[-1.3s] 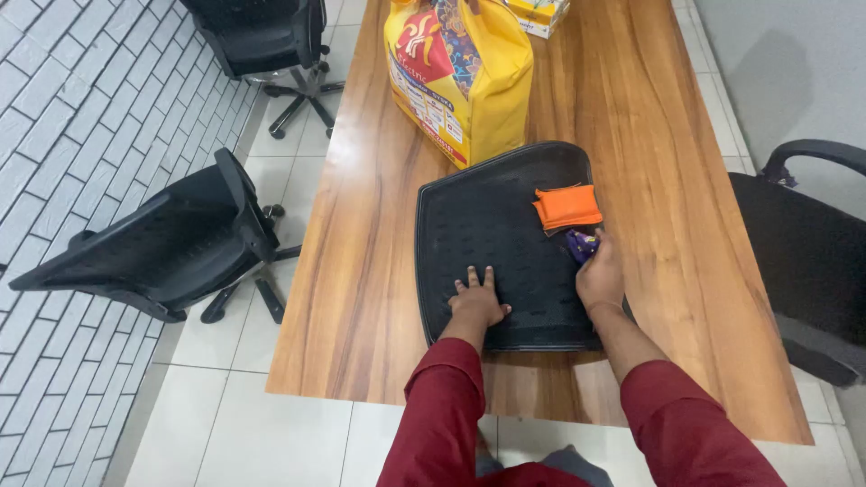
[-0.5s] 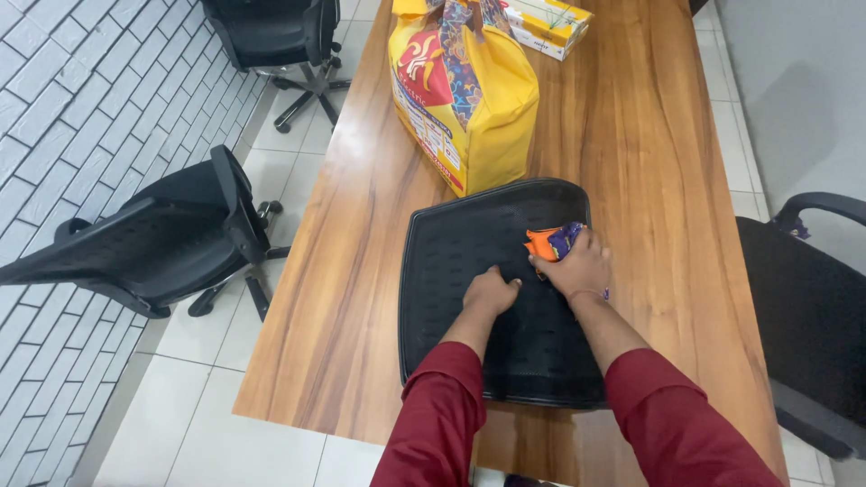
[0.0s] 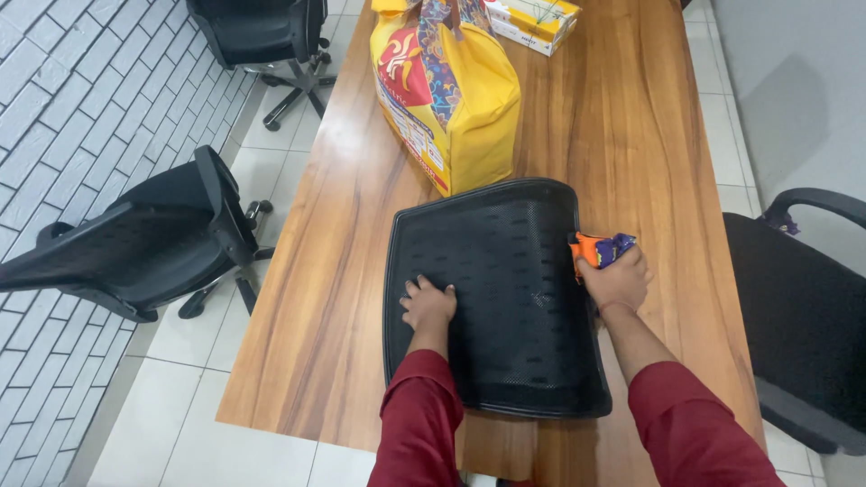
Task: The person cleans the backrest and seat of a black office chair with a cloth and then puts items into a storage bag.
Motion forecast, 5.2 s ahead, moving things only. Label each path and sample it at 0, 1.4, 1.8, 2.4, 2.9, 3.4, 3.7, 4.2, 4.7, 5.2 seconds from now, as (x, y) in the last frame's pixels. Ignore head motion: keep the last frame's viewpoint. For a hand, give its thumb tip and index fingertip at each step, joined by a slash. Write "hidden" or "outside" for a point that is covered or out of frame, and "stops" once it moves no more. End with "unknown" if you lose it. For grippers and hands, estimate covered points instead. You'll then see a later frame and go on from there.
black mesh chair backrest: (490, 298) (469, 286) (470, 275) (473, 262) (520, 234) (555, 253) (530, 257) (465, 225) (460, 233) (442, 241)
purple patterned cloth: (613, 249) (564, 270) (567, 265) (561, 256) (524, 238) (539, 164) (641, 148) (455, 313) (543, 222) (505, 253)
orange fabric pouch: (589, 252) (597, 330) stops
left hand: (452, 286)/(416, 276) (384, 301)/(358, 323) (379, 286)/(358, 302) (372, 248)/(359, 265) (439, 175)/(416, 178) (489, 179)/(465, 186) (460, 194)/(438, 200) (361, 186)/(345, 200) (363, 187)/(349, 196) (338, 194)/(326, 208)
right hand: (579, 259)/(632, 246) (540, 267)/(560, 271) (548, 260)/(568, 265) (550, 260)/(559, 251) (515, 255)/(526, 228) (544, 183)/(541, 158) (626, 166)/(638, 146) (436, 331)/(425, 298) (507, 227)/(554, 206) (465, 289)/(504, 260)

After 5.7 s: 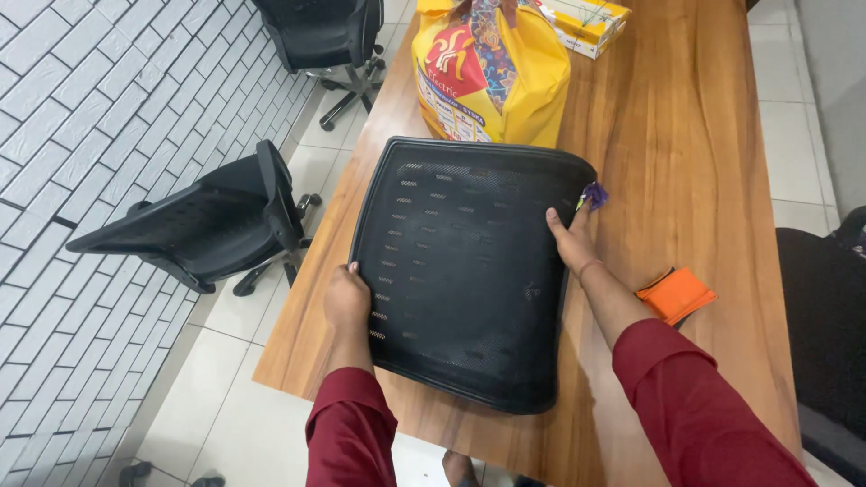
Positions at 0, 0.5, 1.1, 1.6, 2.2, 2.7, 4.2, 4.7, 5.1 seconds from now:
black mesh chair backrest: (464, 271) (455, 225) (541, 166) (694, 210) (619, 309) (593, 288) (549, 294) (548, 304) (543, 306)
purple patterned cloth: (593, 196) (564, 281) (501, 266) (770, 198) (823, 374) (754, 373) (611, 294) (601, 246) (540, 255)
left hand: (354, 263)/(351, 273) (350, 254)/(349, 263) (431, 201)/(416, 203) (591, 235)/(562, 216) (595, 363)/(597, 344) (581, 399)/(588, 387) (554, 352)/(546, 319) (546, 362)/(541, 329) (542, 348)/(536, 323)
right hand: (545, 212)/(592, 194) (533, 297)/(553, 280) (480, 298)/(481, 263) (702, 224)/(756, 185) (745, 328)/(762, 318) (713, 369)/(705, 345) (585, 307)/(595, 280) (552, 250)/(592, 226) (506, 285)/(508, 251)

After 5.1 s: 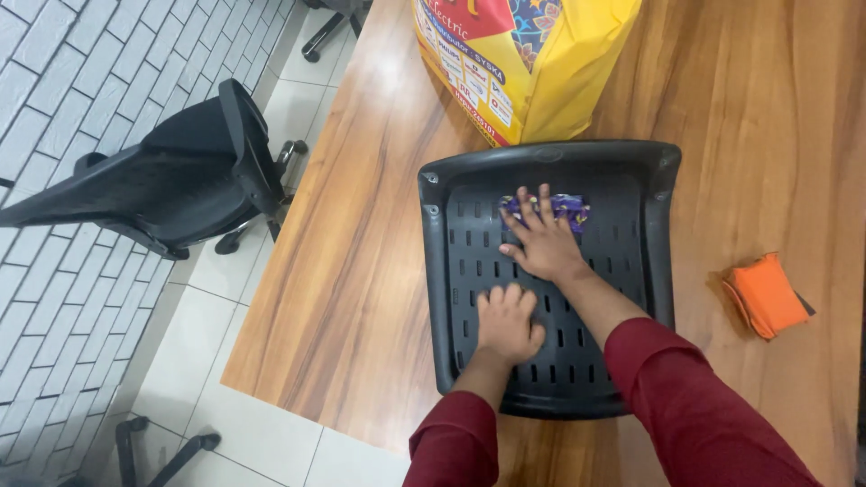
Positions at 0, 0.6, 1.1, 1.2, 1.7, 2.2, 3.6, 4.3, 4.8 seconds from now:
black mesh chair backrest: (548, 275) (554, 287) (557, 287) (556, 286) (554, 282) (559, 280) (562, 241) (557, 257) (550, 255)
purple patterned cloth: (552, 211) (666, 155) (505, 168) (546, 155) (672, 166) (456, 195) (591, 255) (627, 310) (582, 362)
left hand: (541, 324)/(537, 293) (540, 298)/(523, 257) (544, 300)/(527, 261) (541, 298)/(527, 255) (543, 294)/(527, 252) (544, 300)/(511, 266) (510, 296)/(489, 273) (543, 302)/(511, 266) (535, 301)/(507, 270)
right hand: (506, 244)/(513, 203) (605, 157)/(655, 123) (467, 218)/(464, 179) (496, 191)/(506, 141) (607, 176)/(674, 151) (432, 251)/(431, 205) (553, 288)/(552, 258) (581, 342)/(593, 301) (547, 396)/(553, 353)

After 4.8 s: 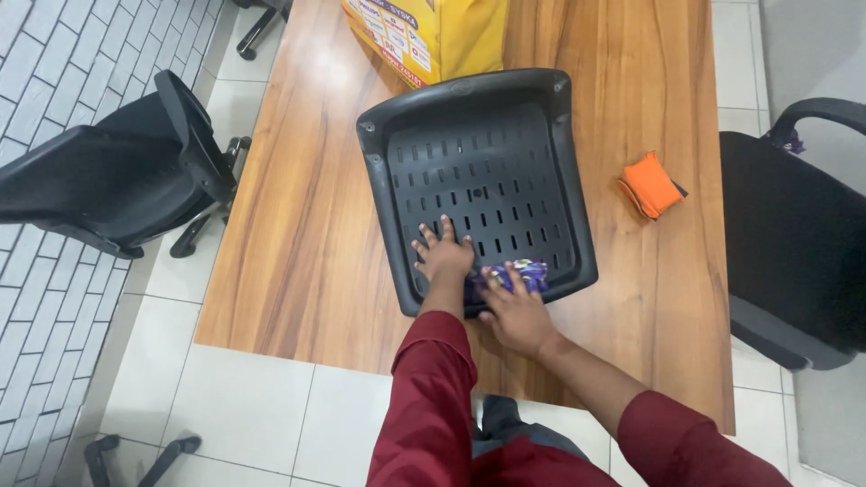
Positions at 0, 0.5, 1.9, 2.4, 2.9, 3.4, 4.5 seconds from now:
black mesh chair backrest: (478, 195) (474, 175) (502, 191) (502, 192) (505, 195) (499, 193) (516, 190)
purple patterned cloth: (511, 277) (546, 234) (588, 143) (590, 102) (507, 73) (544, 63) (418, 92)
left hand: (469, 237)/(443, 215) (467, 265)/(448, 233) (557, 209)/(543, 179) (553, 210)/(542, 178) (556, 212)/(545, 180) (551, 209)/(537, 178) (493, 197)/(458, 176)
right hand: (486, 311)/(487, 275) (512, 255)/(526, 224) (556, 168)/(571, 134) (600, 121)/(608, 78) (491, 102)/(481, 56) (523, 85)/(527, 63) (405, 121)/(392, 98)

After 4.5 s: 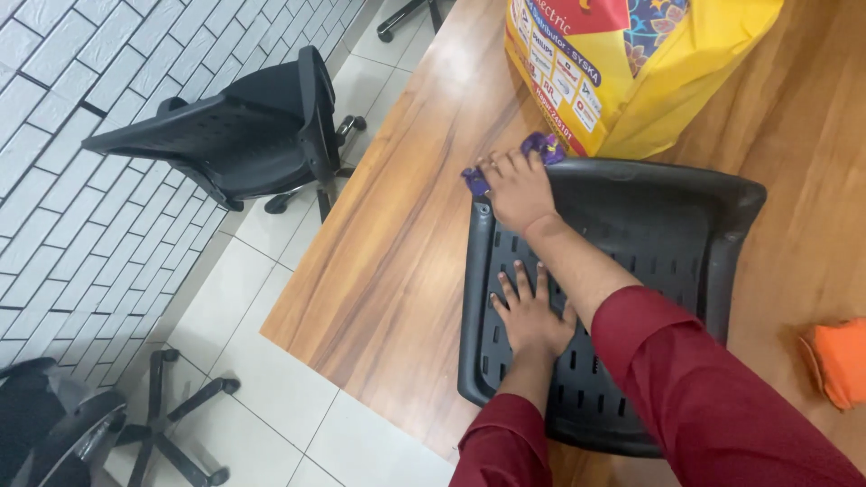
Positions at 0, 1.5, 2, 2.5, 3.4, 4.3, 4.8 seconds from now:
black mesh chair backrest: (602, 300) (572, 262) (590, 272) (632, 243) (630, 188) (661, 199) (744, 205)
purple patterned cloth: (514, 161) (682, 342) (704, 349) (820, 265) outside outside outside
left hand: (571, 299)/(536, 261) (532, 298)/(499, 275) (484, 314)/(458, 317) (452, 235)/(472, 236) (454, 160)/(445, 158) (475, 167)/(458, 190) (515, 150)/(509, 101)
right hand: (492, 188)/(484, 161) (688, 352)/(693, 341) (723, 341)/(723, 336) (863, 278)/(820, 269) outside/(865, 195) outside outside

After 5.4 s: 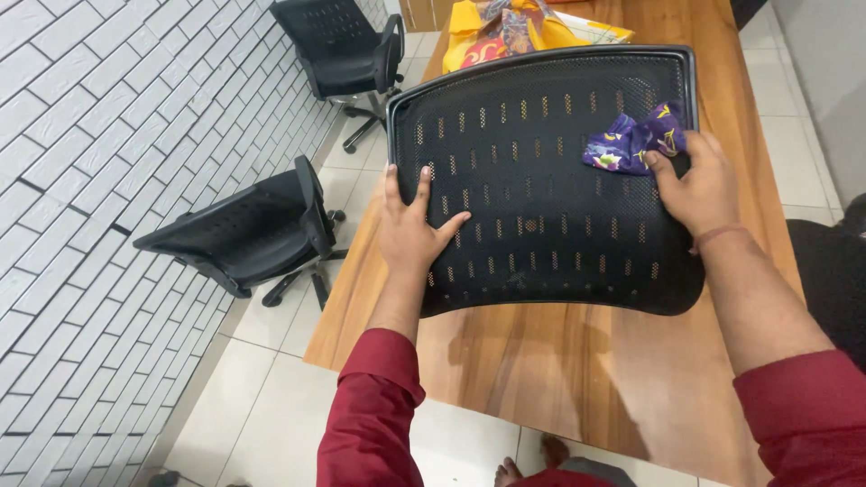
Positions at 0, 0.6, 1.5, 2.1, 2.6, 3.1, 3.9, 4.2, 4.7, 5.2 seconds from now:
black mesh chair backrest: (541, 187) (438, 205) (250, 357) (133, 477) (88, 486) outside outside outside outside outside
purple patterned cloth: (633, 142) (508, 149) (281, 271) (174, 370) (115, 387) (59, 424) (54, 447) (127, 445) outside outside
left hand: (467, 214)/(425, 168) (375, 255)/(326, 225) (204, 435)/(131, 442) outside outside outside outside outside outside outside
right hand: (648, 155)/(666, 149) (528, 162)/(538, 151) (298, 273)/(311, 258) (191, 370)/(209, 354) (129, 385)/(145, 366) (72, 418)/(86, 399) (62, 442)/(64, 430) (134, 442)/(136, 431) outside outside

